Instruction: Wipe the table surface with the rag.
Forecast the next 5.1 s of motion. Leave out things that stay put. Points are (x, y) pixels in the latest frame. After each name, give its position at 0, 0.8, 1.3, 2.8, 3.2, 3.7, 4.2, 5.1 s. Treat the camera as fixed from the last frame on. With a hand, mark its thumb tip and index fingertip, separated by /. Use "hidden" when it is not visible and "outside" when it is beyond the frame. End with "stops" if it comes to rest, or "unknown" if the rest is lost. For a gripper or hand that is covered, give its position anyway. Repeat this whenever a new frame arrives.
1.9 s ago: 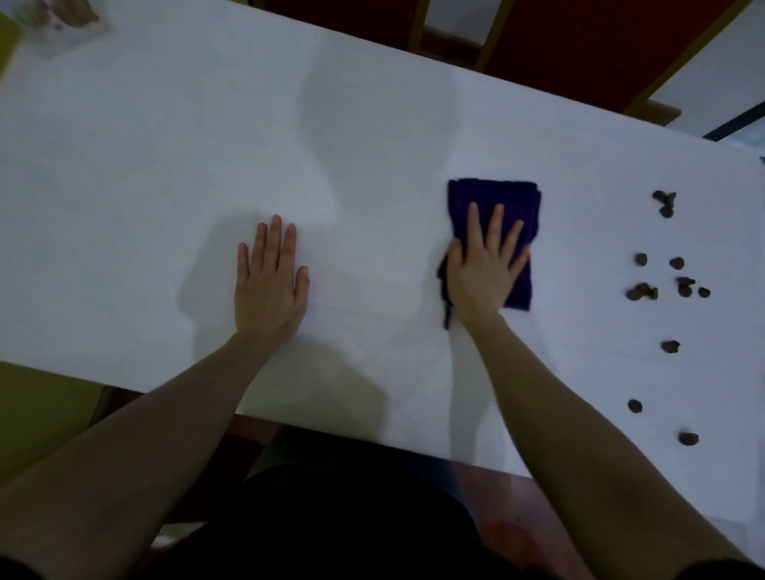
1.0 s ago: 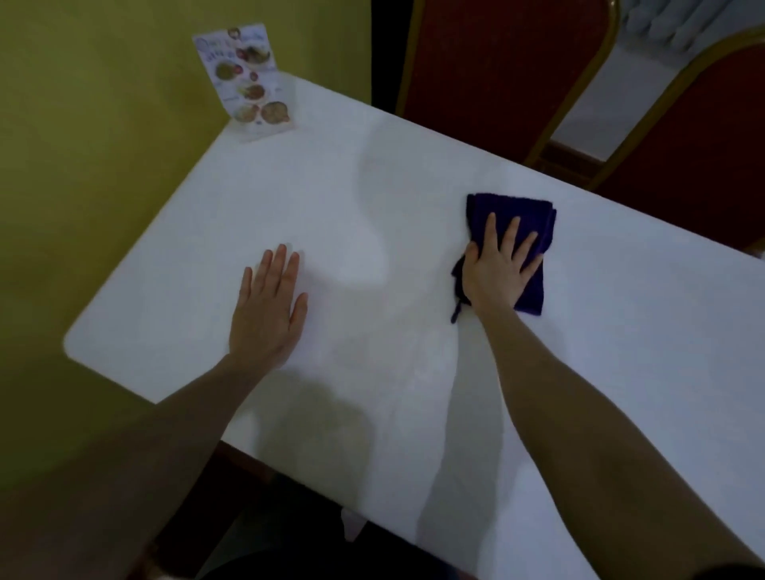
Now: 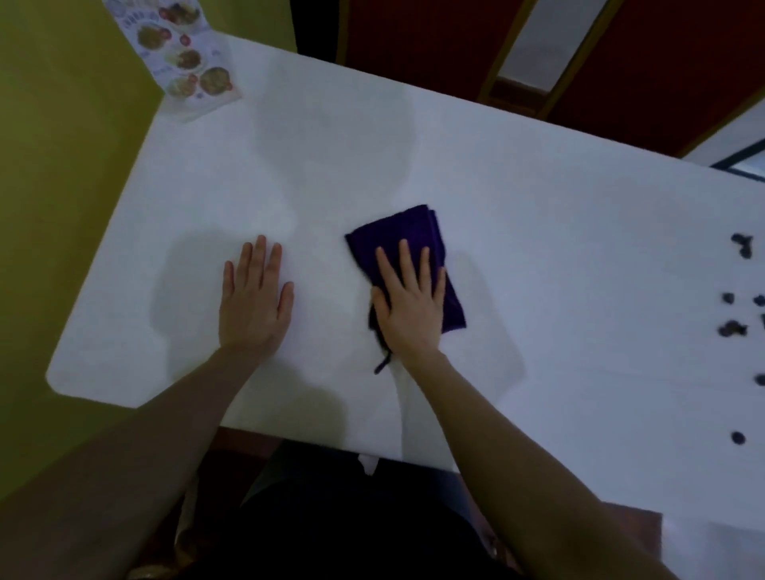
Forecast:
purple rag: (406, 269) (691, 424) outside (749, 339) outside (664, 268) (723, 220) outside
large cluster of brown nut shells: (741, 317) (741, 317) (741, 317) outside outside outside stops
small cluster of brown nut shells: (742, 244) (742, 244) (742, 244) (742, 244) (742, 244) (742, 244) outside outside
brown nut shell: (759, 379) (759, 379) outside outside hidden hidden hidden hidden
brown nut shell: (738, 438) (738, 438) outside outside stops
left hand: (286, 283)/(271, 248) (606, 369)/(590, 325) (664, 390)/(636, 343) (629, 267)/(629, 232) (630, 267)/(631, 231) (614, 209)/(615, 177) (606, 210)/(608, 178) (678, 294)/(677, 264)
right hand: (379, 288)/(386, 252) (672, 433)/(680, 399) outside (735, 338)/(756, 315) outside (653, 282)/(660, 251) (706, 213)/(728, 196) outside

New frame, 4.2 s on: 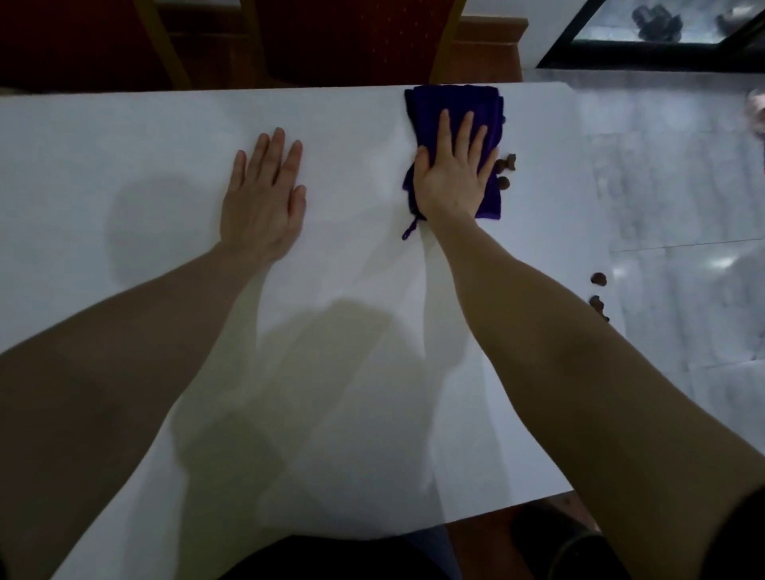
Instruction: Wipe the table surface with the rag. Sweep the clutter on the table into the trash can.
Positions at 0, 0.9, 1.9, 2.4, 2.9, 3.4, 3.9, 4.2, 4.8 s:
purple rag: (454, 148) (550, 272) (495, 343) (503, 339) stops
black lined trash can: hidden hidden hidden (554, 339) (554, 339) (554, 339) (561, 337) (624, 338) outside
small cluster of brown nut shells: (506, 169) (599, 282) stops
left hand: (299, 186)/(292, 142) (408, 266)/(409, 224) (426, 297)/(422, 248) (660, 295)/(645, 240) (661, 311)/(661, 277) (517, 319)/(520, 291) (505, 318)/(529, 288) (555, 310)/(587, 275) (663, 284)/(725, 235)
right hand: (427, 148)/(450, 116) (523, 262)/(563, 241) (475, 352)/(489, 309) (741, 342)/(738, 298) (691, 345)/(704, 317) (577, 338)/(595, 312) (595, 348)/(602, 318) (666, 349)/(678, 321) outside

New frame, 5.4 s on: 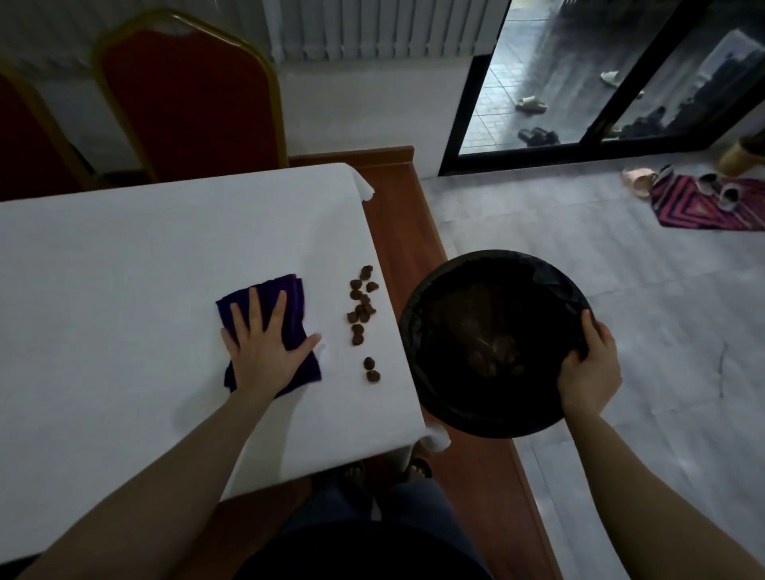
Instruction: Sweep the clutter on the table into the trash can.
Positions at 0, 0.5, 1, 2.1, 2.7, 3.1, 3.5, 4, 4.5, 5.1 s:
purple rag: (267, 331) (281, 353) (349, 365) (332, 283) (292, 279) (328, 284) (367, 304) (383, 321) (292, 333) (290, 329)
black lined trash can: (497, 343) (471, 341) (456, 342) (445, 325) (433, 317) (433, 320) (439, 320) (449, 328) (454, 334) (485, 330)
large cluster of brown nut shells: (360, 312) (360, 312) (384, 319) (370, 293) (367, 291) (367, 292) (390, 310) hidden hidden hidden
left hand: (318, 335)/(278, 293) (296, 356)/(286, 328) (366, 375)/(354, 343) (336, 284)/(333, 256) (313, 272)/(301, 248) (338, 276)/(330, 253) (376, 300)/(375, 274) (391, 319)/(393, 292) (313, 324)/(297, 298) (398, 296)/(389, 260)
right hand: (580, 354)/(586, 312) (546, 340)/(547, 301) (522, 335)/(520, 296) (505, 316)/(502, 279) (495, 310)/(490, 269) (492, 312)/(487, 272) (502, 314)/(498, 274) (515, 322)/(511, 282) (515, 327)/(513, 289) (562, 333)/(563, 293)

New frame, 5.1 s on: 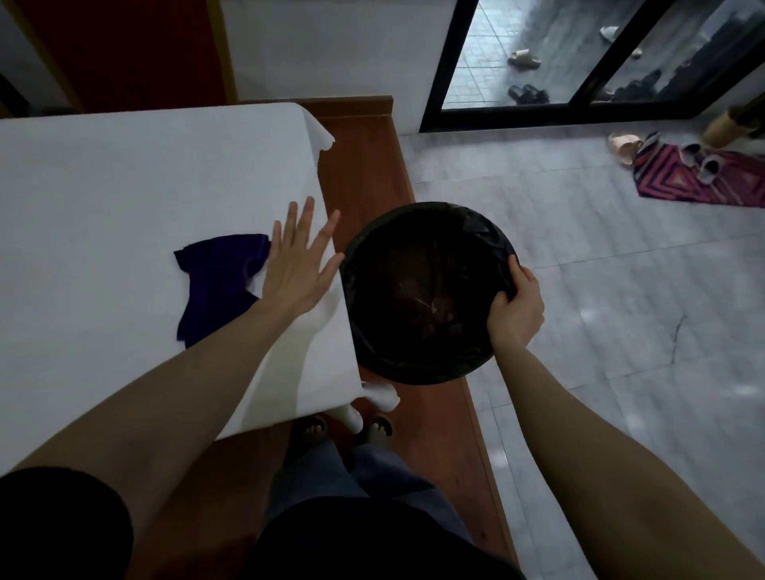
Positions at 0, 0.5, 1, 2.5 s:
black lined trash can: (429, 292) (479, 262) (495, 259) (423, 314)
left hand: (339, 253)/(331, 213) (403, 261)/(397, 214) (415, 256)/(421, 206) (375, 317)/(383, 287)
right hand: (508, 297)/(513, 256) (570, 290)/(586, 249) (576, 287)/(592, 257) (462, 334)/(471, 316)

